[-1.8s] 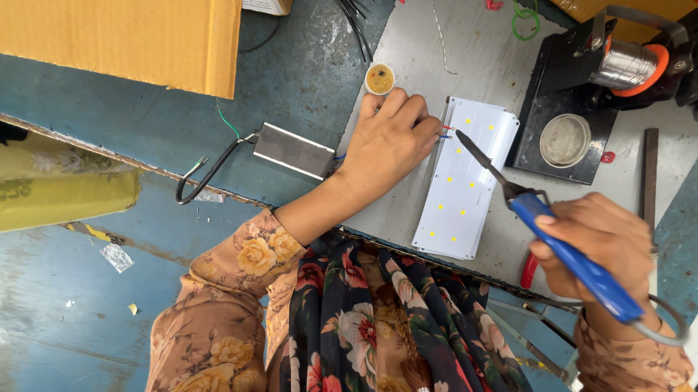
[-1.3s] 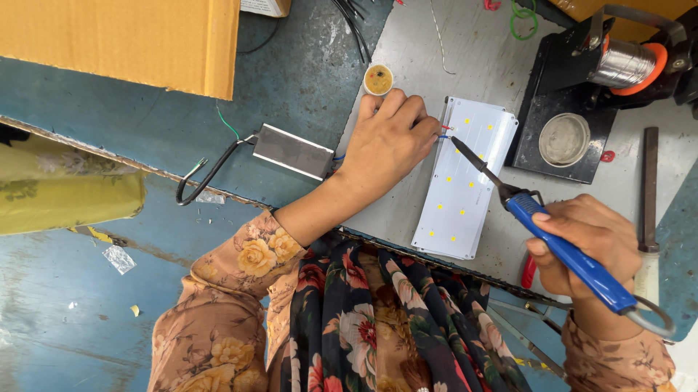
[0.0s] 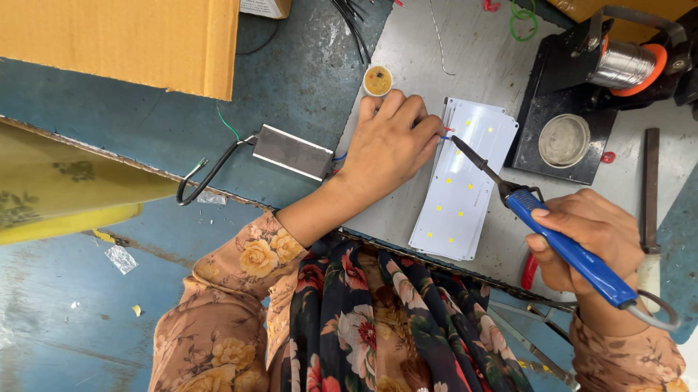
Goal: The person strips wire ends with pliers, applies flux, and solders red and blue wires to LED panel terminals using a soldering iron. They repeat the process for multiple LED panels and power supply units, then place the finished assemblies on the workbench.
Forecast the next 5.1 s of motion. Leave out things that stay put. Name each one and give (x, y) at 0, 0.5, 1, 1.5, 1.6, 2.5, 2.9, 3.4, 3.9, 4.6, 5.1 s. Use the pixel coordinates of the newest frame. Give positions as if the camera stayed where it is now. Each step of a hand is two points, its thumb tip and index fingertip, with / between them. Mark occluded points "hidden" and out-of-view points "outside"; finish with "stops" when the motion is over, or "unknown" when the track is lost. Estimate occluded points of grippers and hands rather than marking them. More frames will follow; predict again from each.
blue soldering iron: (541, 220) (541, 226) (542, 230) (534, 232) (533, 232) (534, 233) (571, 236) outside hidden hidden hidden
white LED panel: (462, 180) (462, 180) (462, 180) (462, 180) (462, 180) (462, 180) (462, 180) (462, 180) (462, 180) (436, 138) (367, 84)
gray metal power supply with wires: (293, 152) (293, 152) (293, 152) (293, 152) (293, 152) (293, 152) (293, 152) (293, 152) (350, 131) (270, 93) (198, 89)
left hand: (436, 140)/(435, 131) (442, 148)/(437, 140) (442, 144)/(435, 141) (441, 144)/(436, 141) (441, 144)/(435, 140) (442, 142)/(435, 139) (441, 144)/(435, 140) (441, 153)/(441, 136) (394, 165)/(397, 110) (269, 95)/(267, 58) (377, 146)/(330, 90)
right hand: (527, 228)/(547, 211) (524, 235)/(546, 218) (527, 239)/(550, 222) (519, 242)/(541, 225) (518, 243)/(539, 225) (521, 243)/(542, 227) (570, 244)/(587, 231) outside outside (573, 147)/(558, 143) (531, 201)/(552, 175)

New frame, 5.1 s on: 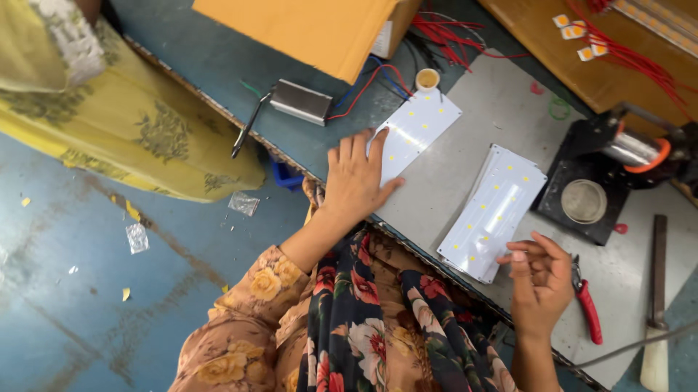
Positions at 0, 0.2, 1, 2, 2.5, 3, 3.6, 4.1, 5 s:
white LED panel: (409, 133) (399, 140) (338, 125) (321, 134) (321, 134) (321, 134) (321, 134) (305, 103) (235, 70)
gray metal power supply with wires: (300, 102) (300, 102) (300, 102) (300, 102) (300, 102) (300, 102) (265, 99) (181, 54) (180, 16)
white labeled power supply with wires: hidden hidden hidden hidden hidden outside (437, 240) (469, 251) (444, 234)
left hand: (404, 182)/(383, 129) (387, 181)/(372, 131) (307, 158)/(305, 115) (370, 1)/outside outside outside (322, 140)/(308, 99) (199, 70)/(178, 36) (430, 260)/(446, 218)
right hand: (519, 252)/(537, 235) (518, 253)/(535, 237) (576, 251)/(589, 245) (562, 251)/(572, 241) (577, 254)/(591, 245) (548, 253)/(564, 238) (439, 236)/(431, 208) (467, 248)/(466, 220) (478, 224)/(436, 209)

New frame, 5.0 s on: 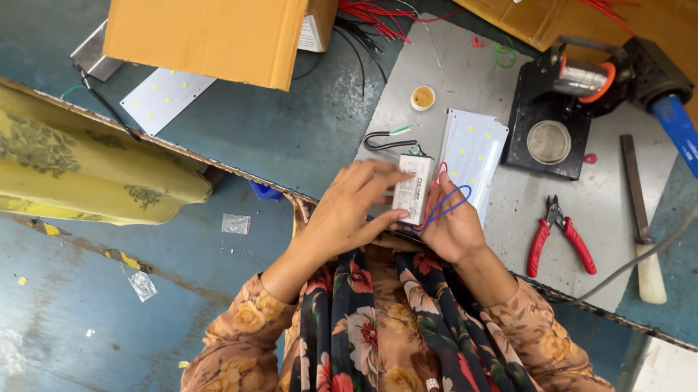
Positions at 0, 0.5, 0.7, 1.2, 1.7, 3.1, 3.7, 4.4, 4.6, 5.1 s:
white labeled power supply with wires: (412, 189) (384, 171) (368, 167) (337, 148) stops
left hand: (404, 218)/(407, 173) (394, 211)/(399, 161) (381, 199)/(385, 158) (347, 193)/(351, 141) (416, 182)/(418, 171) (442, 169)/(448, 163) (434, 172)/(439, 172) (438, 175)/(438, 171) stops
right hand: (447, 171)/(405, 168) (410, 183)/(393, 177) (409, 183)/(395, 177) (449, 188)/(443, 187) (430, 184)/(433, 182) (468, 166)/(463, 163) (466, 173)/(461, 165) (455, 175)/(450, 169) stops

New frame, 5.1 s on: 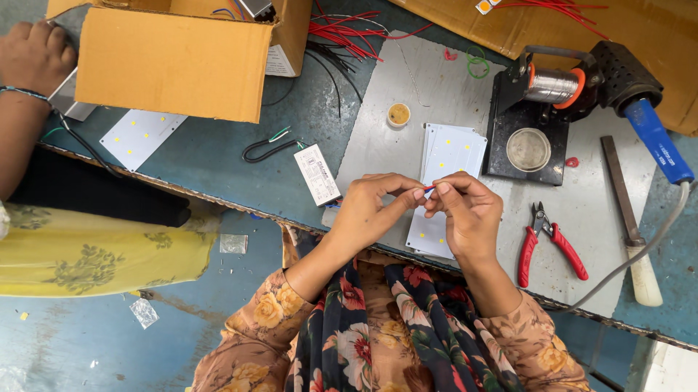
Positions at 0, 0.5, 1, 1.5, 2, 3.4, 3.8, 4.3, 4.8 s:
red-handled cutting pliers: (544, 236) (544, 236) (544, 236) (551, 244) (454, 224) (508, 237) (522, 230) (530, 221) (530, 221)
small round flux cup: (399, 114) (399, 114) (399, 114) (399, 114) (399, 114) (399, 114) (399, 114) (399, 114) (413, 124)
left hand: (420, 193)/(425, 188) (424, 191)/(427, 187) (418, 187)/(422, 185) (418, 192)/(423, 188) (419, 197)/(427, 193) (415, 186)/(423, 181) (387, 117)/(389, 115) (388, 122)/(393, 114) (396, 130)/(381, 115)
right hand: (443, 186)/(436, 187) (446, 187)/(438, 184) (503, 231)/(552, 203) (528, 251)/(556, 215) (453, 242)/(453, 200) (494, 238)/(507, 206) (499, 246)/(543, 216) (413, 141)/(428, 102) (415, 139)/(414, 110)

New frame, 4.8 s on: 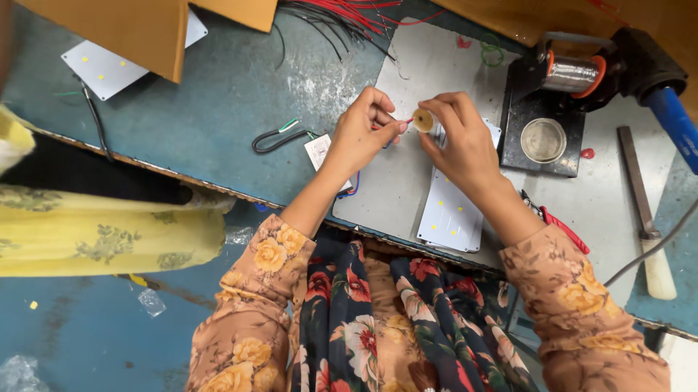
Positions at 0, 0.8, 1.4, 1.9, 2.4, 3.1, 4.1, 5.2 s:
blue soldering iron: (669, 111) (669, 111) (669, 111) (669, 111) (669, 111) (669, 111) (544, 130) (524, 120)
small round flux cup: (424, 120) (418, 129) (417, 129) (421, 124) (400, 108) stops
left hand: (404, 126)/(389, 110) (405, 126)/(390, 112) (407, 126)/(391, 115) (407, 126)/(395, 116) (396, 134)/(394, 128) (409, 136)/(400, 131) (398, 118)/(395, 114) (401, 117)/(402, 113)
right hand: (424, 135)/(424, 106) (416, 140)/(416, 111) (413, 140)/(419, 112) (416, 140)/(423, 108) (423, 127)/(438, 88) (651, 137)/(687, 131) (546, 125)/(549, 122) (532, 111)/(525, 115)

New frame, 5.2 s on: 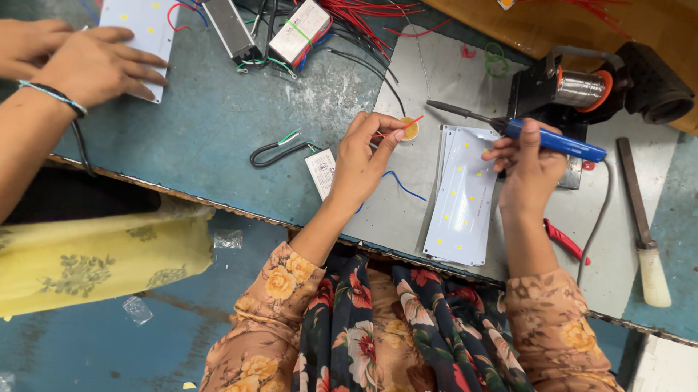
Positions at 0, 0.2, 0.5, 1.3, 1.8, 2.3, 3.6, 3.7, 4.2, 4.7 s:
blue soldering iron: (523, 132) (540, 135) (586, 174) (548, 195) (527, 201) (516, 196) (506, 189) (501, 188) (542, 165) (499, 120)
left hand: (400, 131)/(401, 127) (406, 135)/(407, 130) (423, 146)/(424, 139) (418, 145)/(420, 144) (415, 146)/(417, 146) stops
right hand: (532, 123)/(524, 126) (563, 127)/(543, 128) (610, 173)/(584, 173) (549, 200)/(555, 194) (520, 203)/(534, 194) (501, 201)/(518, 191) (487, 193)/(509, 179) (481, 194)/(504, 183) (541, 165)/(551, 156) (503, 112)/(506, 117)

